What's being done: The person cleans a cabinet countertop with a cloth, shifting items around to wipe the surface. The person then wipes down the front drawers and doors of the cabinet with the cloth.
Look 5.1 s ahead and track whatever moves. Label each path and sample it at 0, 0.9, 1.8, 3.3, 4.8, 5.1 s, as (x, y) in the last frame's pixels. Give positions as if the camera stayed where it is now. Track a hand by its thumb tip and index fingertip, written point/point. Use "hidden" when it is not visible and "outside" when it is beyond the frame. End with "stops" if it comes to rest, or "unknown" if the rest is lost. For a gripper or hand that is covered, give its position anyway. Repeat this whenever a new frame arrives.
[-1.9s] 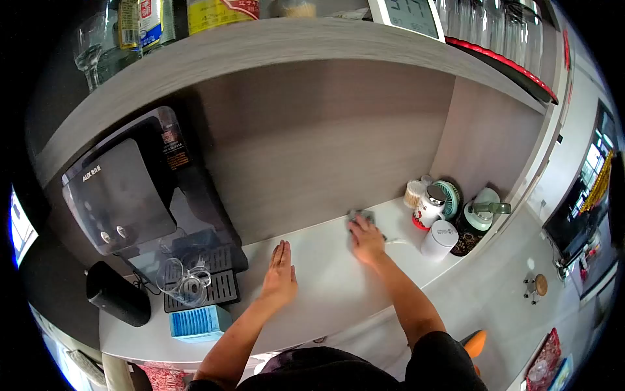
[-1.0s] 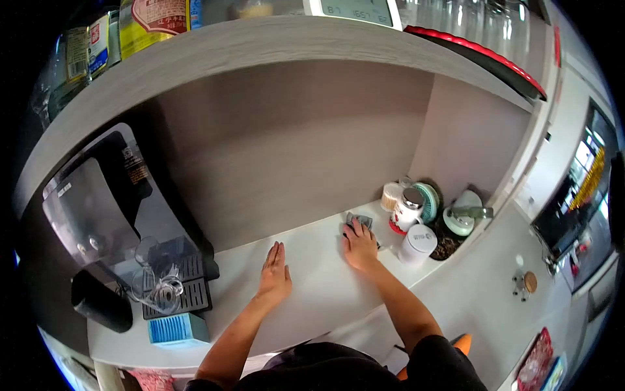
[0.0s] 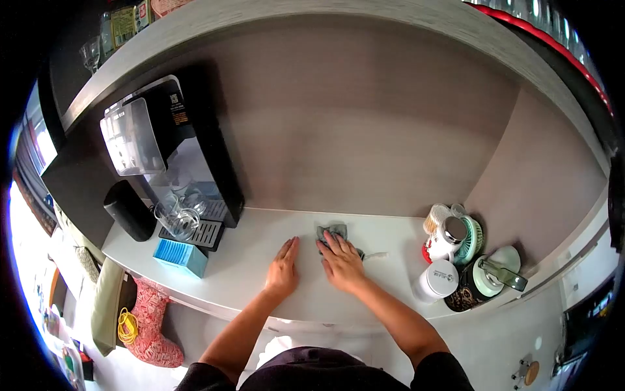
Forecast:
gray cleaning cloth: (334, 237) (368, 241) (342, 273) (342, 273) (345, 275) (415, 277)
white lidded canister: (437, 280) (437, 280) (410, 261) (280, 214) stops
white mug with lid and red base: (444, 239) (444, 239) (444, 239) (318, 211) (314, 207) (314, 207)
left hand: (290, 264)/(296, 239) (274, 260)/(283, 242) (410, 281)/(405, 241) (293, 234)/(262, 206) (331, 257)/(346, 246) (333, 265)/(348, 254)
right hand: (325, 261)/(320, 242) (358, 261)/(360, 242) (422, 292)/(443, 274) (333, 231)/(340, 223) (332, 299)/(330, 280) (400, 285)/(409, 270)

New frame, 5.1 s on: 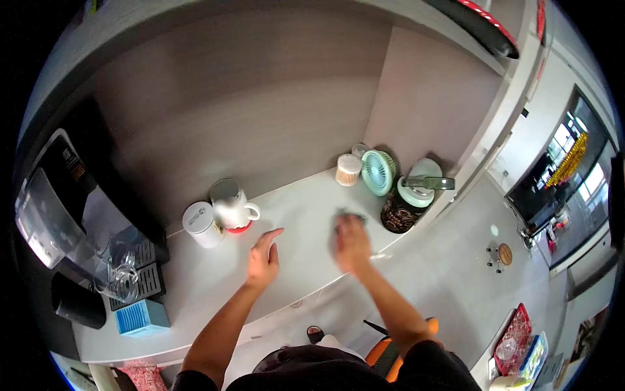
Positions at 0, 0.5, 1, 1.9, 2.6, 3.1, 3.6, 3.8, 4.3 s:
gray cleaning cloth: (350, 221) (334, 250) stops
small mint green fan: (378, 172) (378, 172) (384, 177) (240, 237) (199, 253) (201, 254) (203, 250) (204, 253) (197, 254)
black patterned thermos with green lid: (410, 197) (410, 197) (410, 197) (300, 214) (239, 225) stops
left hand: (272, 247)/(280, 230) (370, 220)/(362, 194) (378, 184)/(390, 155) (238, 239)/(220, 218) (194, 258)/(177, 238) (198, 264)/(169, 244) (196, 255)/(176, 237) (205, 259)/(182, 244) (325, 233)/(315, 206)
right hand: (340, 235)/(341, 218) (407, 233)/(433, 221) (388, 218)/(431, 202) (292, 253)/(318, 204) (239, 263)/(253, 214) (243, 265)/(256, 213) (245, 260)/(259, 212) (249, 262)/(264, 210) (348, 221)/(355, 200)

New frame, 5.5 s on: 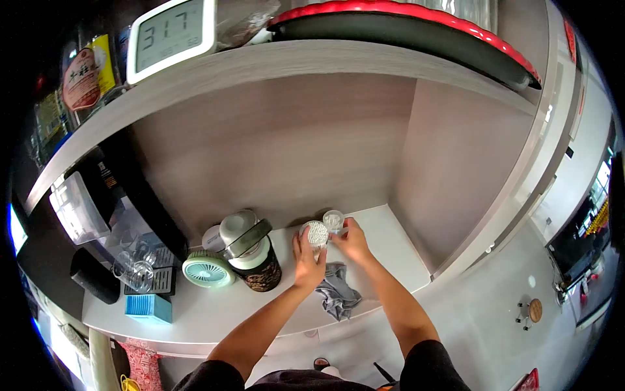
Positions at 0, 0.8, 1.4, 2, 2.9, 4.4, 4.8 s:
gray cleaning cloth: (338, 291) (338, 291) (338, 291) (335, 290) (374, 216) (347, 281) (367, 290)
round tub of wooden cotton swabs: (313, 236) (286, 286) (255, 317) (214, 302) stops
small clear plastic jar: (334, 222) (309, 263) (287, 302) (238, 296) stops
left hand: (325, 252)/(307, 227) (307, 308)/(301, 280) (253, 317)/(250, 297) (233, 330)/(227, 312) (329, 266)/(330, 245) (337, 281)/(342, 260) (336, 294)/(342, 276)
right hand: (331, 235)/(342, 223) (308, 278)/(319, 258) (283, 317)/(286, 294) (302, 302)/(299, 279) (369, 229)/(364, 215) (337, 296)/(330, 282) (358, 306)/(356, 285)

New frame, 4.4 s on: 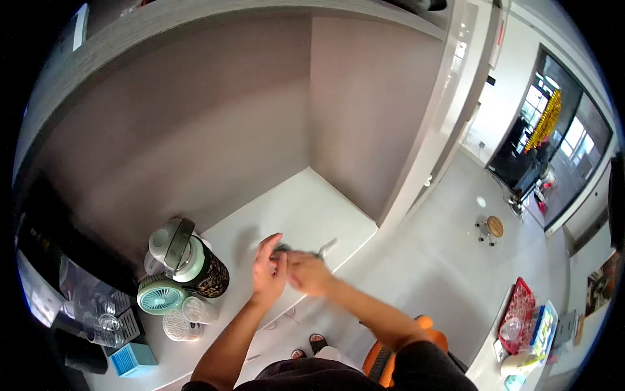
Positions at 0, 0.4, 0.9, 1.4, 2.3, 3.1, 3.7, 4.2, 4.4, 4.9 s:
gray cleaning cloth: (295, 255) (316, 262) (331, 264) (378, 231) (259, 340) outside outside outside outside outside
orange chair with dark back: (410, 354) (410, 354) (410, 354) (410, 354) (410, 354) (410, 354) (404, 366) (415, 380) (426, 378) (422, 380)
left hand: (283, 259)/(280, 237) (287, 272)/(285, 252) (318, 269)/(320, 249) (330, 268)/(334, 248) (244, 334)/(245, 313) outside/(359, 380) (388, 384)/(388, 373) outside/(411, 387) outside/(424, 385) outside
right hand: (290, 273)/(278, 262) (315, 276)/(304, 256) (327, 271)/(317, 259) (369, 246)/(364, 229) (280, 331)/(263, 317) outside outside outside outside outside

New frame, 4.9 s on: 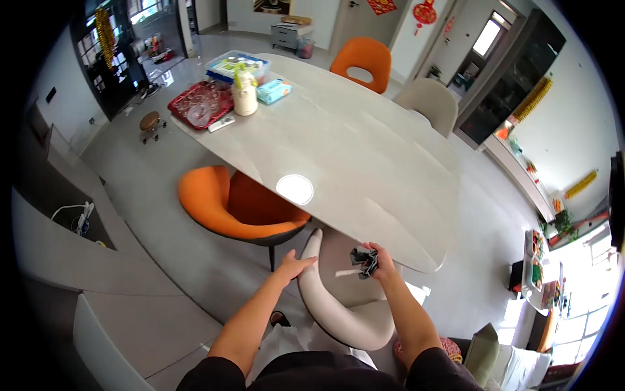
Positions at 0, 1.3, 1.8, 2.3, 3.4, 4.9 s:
gray cleaning cloth: (364, 261) (345, 257) (269, 361) outside (204, 363) outside
beige chair with dark back: (344, 293) (349, 279) stops
left hand: (315, 258)/(292, 252) (304, 260)/(298, 255) (279, 387)/(262, 386) outside outside outside
right hand: (370, 242)/(362, 243) (354, 240)/(342, 242) (260, 352)/(251, 358) outside (203, 366)/(197, 355) outside

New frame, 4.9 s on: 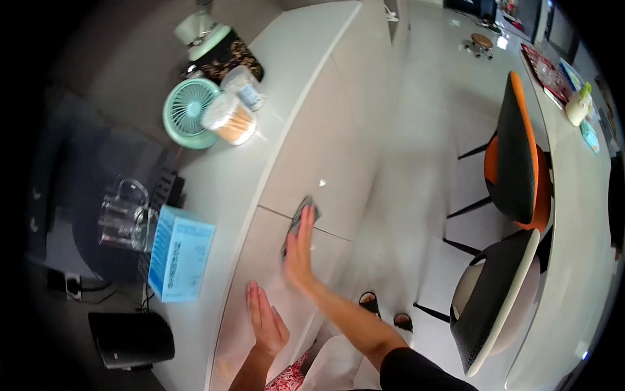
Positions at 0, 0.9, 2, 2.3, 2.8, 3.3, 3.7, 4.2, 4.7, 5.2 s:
gray cleaning cloth: (301, 221) (245, 303) (304, 261) (273, 326) (238, 358) (241, 372) (241, 357) stops
left hand: (272, 311)/(258, 288) (251, 387)/(235, 372) (269, 360)/(263, 342) (269, 371)/(259, 354) (264, 390)/(250, 377) (267, 387)/(247, 388) (264, 376)/(244, 377) (260, 360)/(242, 367) stops
right hand: (291, 236)/(307, 211) (233, 316)/(248, 283) (302, 249)/(317, 235) (269, 325)/(283, 304) (240, 369)/(232, 351) (252, 373)/(235, 376) (252, 356)/(233, 363) (259, 355)/(241, 365) (252, 358)/(233, 368) (255, 355)/(237, 365)

